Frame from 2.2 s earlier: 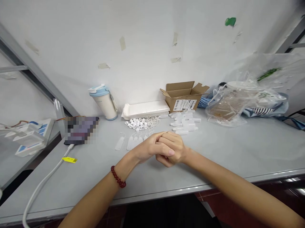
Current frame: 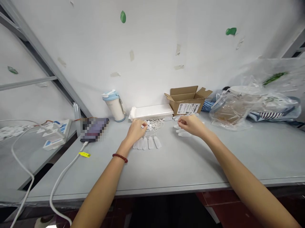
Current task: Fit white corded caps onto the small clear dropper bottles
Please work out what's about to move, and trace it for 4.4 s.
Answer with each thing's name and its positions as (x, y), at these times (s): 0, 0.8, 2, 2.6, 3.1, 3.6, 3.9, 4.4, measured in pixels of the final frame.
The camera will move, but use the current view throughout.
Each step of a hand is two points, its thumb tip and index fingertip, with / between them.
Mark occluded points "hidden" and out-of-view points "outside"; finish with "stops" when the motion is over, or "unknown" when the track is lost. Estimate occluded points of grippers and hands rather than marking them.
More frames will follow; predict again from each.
small clear dropper bottle: (184, 134) (182, 133) (161, 129) (163, 128) (163, 129) (161, 128) (162, 131) (164, 131)
white corded cap: hidden hidden (153, 127) (157, 127) (159, 127) (159, 126) (160, 127) (163, 124)
left hand: (147, 126)/(148, 128) (149, 126)/(152, 126) (154, 126)/(157, 126) (155, 128)/(159, 128) (157, 129)/(161, 127) (161, 129)/(162, 129) (160, 129)/(161, 130) (167, 138)/(166, 128)
right hand: (180, 123)/(181, 128) (185, 133)/(182, 129) (164, 132)/(163, 130) (165, 130)/(163, 127) (164, 131)/(161, 126) (163, 131)/(160, 128) (162, 130)/(160, 127) (165, 128)/(161, 127)

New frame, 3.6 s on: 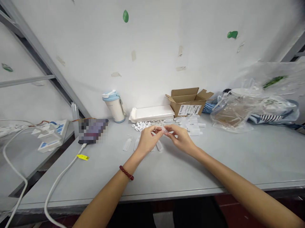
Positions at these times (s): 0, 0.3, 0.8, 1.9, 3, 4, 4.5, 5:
small clear dropper bottle: (163, 130) (164, 133) (167, 133) (163, 144) stops
small clear dropper bottle: hidden hidden hidden hidden hidden (181, 135) (169, 133) (169, 134)
white corded cap: (161, 128) (162, 129) (165, 126) hidden hidden (162, 137) stops
left hand: (163, 131)/(164, 131) (163, 131)/(163, 132) (169, 141)/(169, 130) (167, 149)/(164, 143) (167, 150)/(166, 141) (154, 131)/(159, 130) (149, 132)/(155, 122) (150, 131)/(156, 119)
right hand: (166, 133)/(162, 129) (165, 132)/(162, 129) (168, 130)/(163, 129) (165, 141)/(164, 137) (165, 136)/(164, 131) (187, 136)/(179, 132) (171, 136)/(168, 132) (170, 136)/(168, 132)

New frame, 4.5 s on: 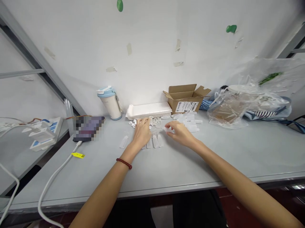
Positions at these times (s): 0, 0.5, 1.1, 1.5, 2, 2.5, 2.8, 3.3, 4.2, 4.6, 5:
white corded cap: hidden hidden hidden hidden (155, 121) (157, 123) (158, 126) (161, 125) (162, 122) (162, 123) (161, 126)
left hand: (146, 129)/(152, 119) (146, 128)/(153, 116) (143, 130)/(152, 113) (144, 128)/(149, 109) (152, 124)/(155, 115) (156, 121)/(155, 119) (160, 125)/(158, 122) (162, 124)/(164, 126) (162, 128)/(164, 124) (162, 129)/(164, 129) (163, 126)/(162, 128)
right hand: (168, 132)/(165, 129) (167, 132)/(165, 129) (167, 132)/(165, 129) (167, 132)/(165, 129) (166, 131)/(164, 128) (164, 129)/(163, 127) (163, 131)/(161, 127) (163, 130)/(160, 124) (163, 128)/(165, 125) (163, 128)/(164, 125) (162, 129)/(163, 128)

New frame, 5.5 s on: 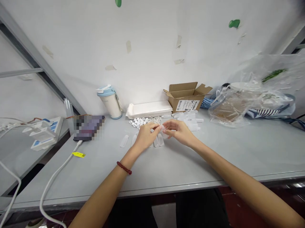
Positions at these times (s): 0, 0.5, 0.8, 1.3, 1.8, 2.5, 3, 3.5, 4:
small clear dropper bottle: (163, 131) (164, 134) (164, 136) (165, 139) stops
white corded cap: (161, 127) hidden hidden hidden hidden hidden (164, 132) stops
left hand: (162, 127)/(163, 131) (169, 138)/(168, 130) (168, 140)/(166, 133) (169, 144)/(167, 134) (166, 145)/(166, 136) (168, 148)/(165, 136) (142, 121)/(144, 123) (152, 122)/(154, 124) (153, 144)/(152, 131)
right hand: (163, 131)/(162, 127) (165, 131)/(166, 129) (166, 133)/(167, 132) (169, 135)/(168, 136) (167, 136)/(165, 137) (166, 136)/(164, 137) (169, 129)/(167, 130) (166, 134)/(169, 136) (164, 150)/(161, 133)

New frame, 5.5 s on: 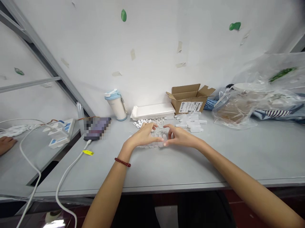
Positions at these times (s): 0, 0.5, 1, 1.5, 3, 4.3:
white corded cap: hidden hidden (154, 113) (150, 119) (155, 123) (161, 120)
left hand: (162, 140)/(158, 128) (154, 123)/(158, 123) (154, 115)/(155, 113) (150, 119)/(150, 119) (156, 123)/(155, 122) (164, 124)/(165, 119)
right hand: (163, 145)/(162, 128) (172, 120)/(168, 118) (174, 119)/(168, 119) (168, 128)/(163, 123) (165, 126)/(161, 123) (164, 125)/(164, 123)

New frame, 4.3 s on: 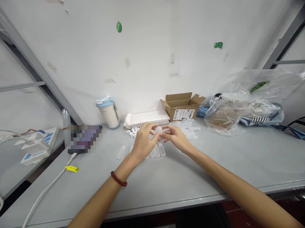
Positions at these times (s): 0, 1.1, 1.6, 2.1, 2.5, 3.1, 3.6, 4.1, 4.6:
small clear dropper bottle: (159, 131) (164, 143) (166, 148) stops
small clear dropper bottle: hidden hidden hidden hidden hidden hidden (176, 134) (175, 134) (167, 131)
white corded cap: (156, 129) hidden hidden hidden hidden (164, 143) stops
left hand: (160, 133)/(161, 128) (170, 147)/(170, 136) (171, 153)/(170, 141) (167, 154)/(170, 144) (167, 155)/(170, 147) (159, 135)/(160, 130) (149, 138)/(158, 140) (145, 130)/(154, 125) (151, 123)/(154, 120)
right hand: (160, 135)/(159, 132) (166, 142)/(168, 141) (165, 146)/(167, 149) (168, 147)/(168, 149) (166, 147)/(170, 148) (171, 134)/(173, 135) (180, 130)/(177, 131) (181, 135)/(175, 133) (165, 132)/(163, 129)

